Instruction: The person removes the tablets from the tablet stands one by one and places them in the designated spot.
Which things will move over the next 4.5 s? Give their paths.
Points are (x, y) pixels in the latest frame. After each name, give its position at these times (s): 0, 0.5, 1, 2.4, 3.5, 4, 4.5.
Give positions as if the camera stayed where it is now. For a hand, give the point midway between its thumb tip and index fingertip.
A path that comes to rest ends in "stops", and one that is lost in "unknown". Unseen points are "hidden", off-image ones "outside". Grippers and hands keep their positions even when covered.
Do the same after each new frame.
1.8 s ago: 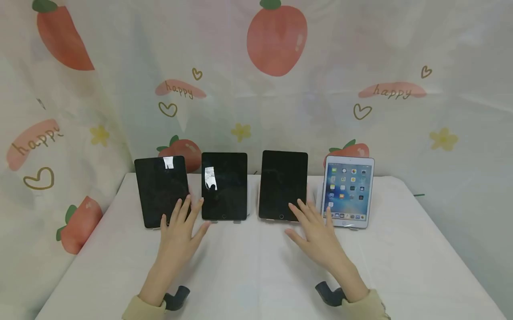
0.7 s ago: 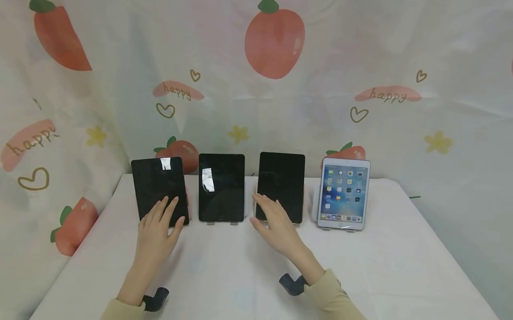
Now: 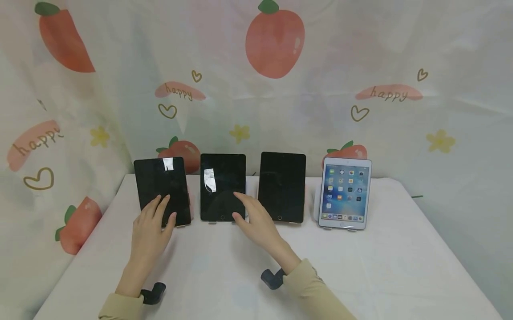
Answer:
left hand: (181, 205) (177, 202) (168, 196) (151, 184) (143, 175) (144, 173) (147, 173)
right hand: (243, 202) (230, 201) (217, 195) (202, 175) (195, 169) stops

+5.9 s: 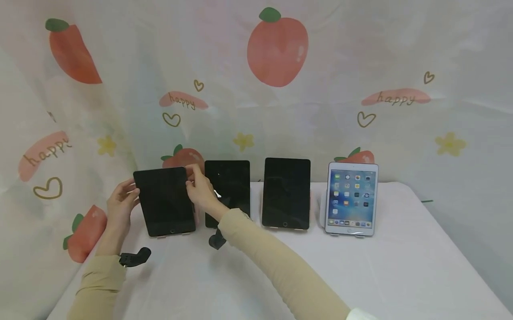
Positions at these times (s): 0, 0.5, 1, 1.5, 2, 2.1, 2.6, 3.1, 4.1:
black tablet: (165, 202) (164, 202) (162, 203) (159, 204) (157, 210) (157, 211) (155, 221) (152, 232) (153, 252)
left hand: (150, 183) (149, 184) (146, 185) (141, 186) (137, 192) (137, 193) (134, 201) (132, 209) (134, 224)
right hand: (196, 174) (194, 177) (194, 179) (192, 181) (192, 187) (193, 189) (191, 197) (189, 206) (191, 221)

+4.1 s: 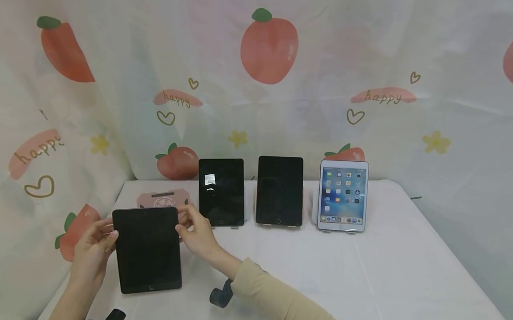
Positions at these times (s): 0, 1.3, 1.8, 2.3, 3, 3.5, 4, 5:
black tablet: (147, 250) (151, 263) (152, 264) (153, 268) (154, 272) (154, 274) stops
left hand: (128, 222) (139, 232) (142, 232) (148, 235) (147, 241) unknown
right hand: (185, 218) (188, 229) (189, 231) (191, 234) (192, 238) stops

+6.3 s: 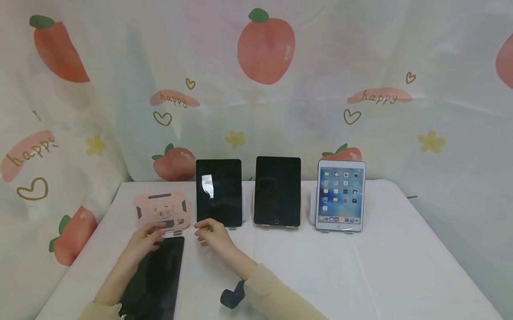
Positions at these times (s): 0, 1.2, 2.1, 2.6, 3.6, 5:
left hand: (175, 227) (202, 205) (207, 191) (208, 185) (204, 172) (206, 170)
right hand: (206, 228) (244, 211) (257, 192) (256, 182) (252, 170) (249, 167)

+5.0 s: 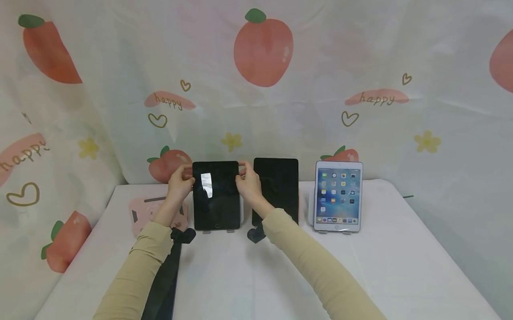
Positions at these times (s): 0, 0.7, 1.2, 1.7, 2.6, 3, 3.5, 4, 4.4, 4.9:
black tablet: (216, 196) (216, 195) (215, 197) (214, 197) (215, 204) (215, 210) (217, 221) (218, 235) (217, 245) (218, 254)
left hand: (203, 172) (202, 173) (201, 174) (199, 176) (197, 185) (197, 191) (199, 201) (199, 214) (198, 220) (199, 226)
right hand: (246, 169) (247, 170) (246, 171) (247, 172) (248, 179) (251, 185) (255, 195) (256, 208) (255, 215) (255, 222)

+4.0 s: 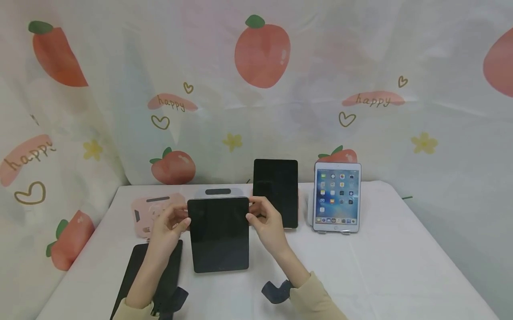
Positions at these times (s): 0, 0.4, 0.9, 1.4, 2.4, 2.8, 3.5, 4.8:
black tablet: (219, 234) (218, 243) (219, 252) (217, 256) (215, 265) (215, 269) (215, 275) (215, 276)
left hand: (200, 213) (199, 219) (200, 225) (199, 225) (199, 232) (200, 236) (203, 240) (203, 240)
right hand: (256, 207) (255, 214) (255, 221) (253, 224) (251, 228) (250, 232) (249, 239) (250, 239)

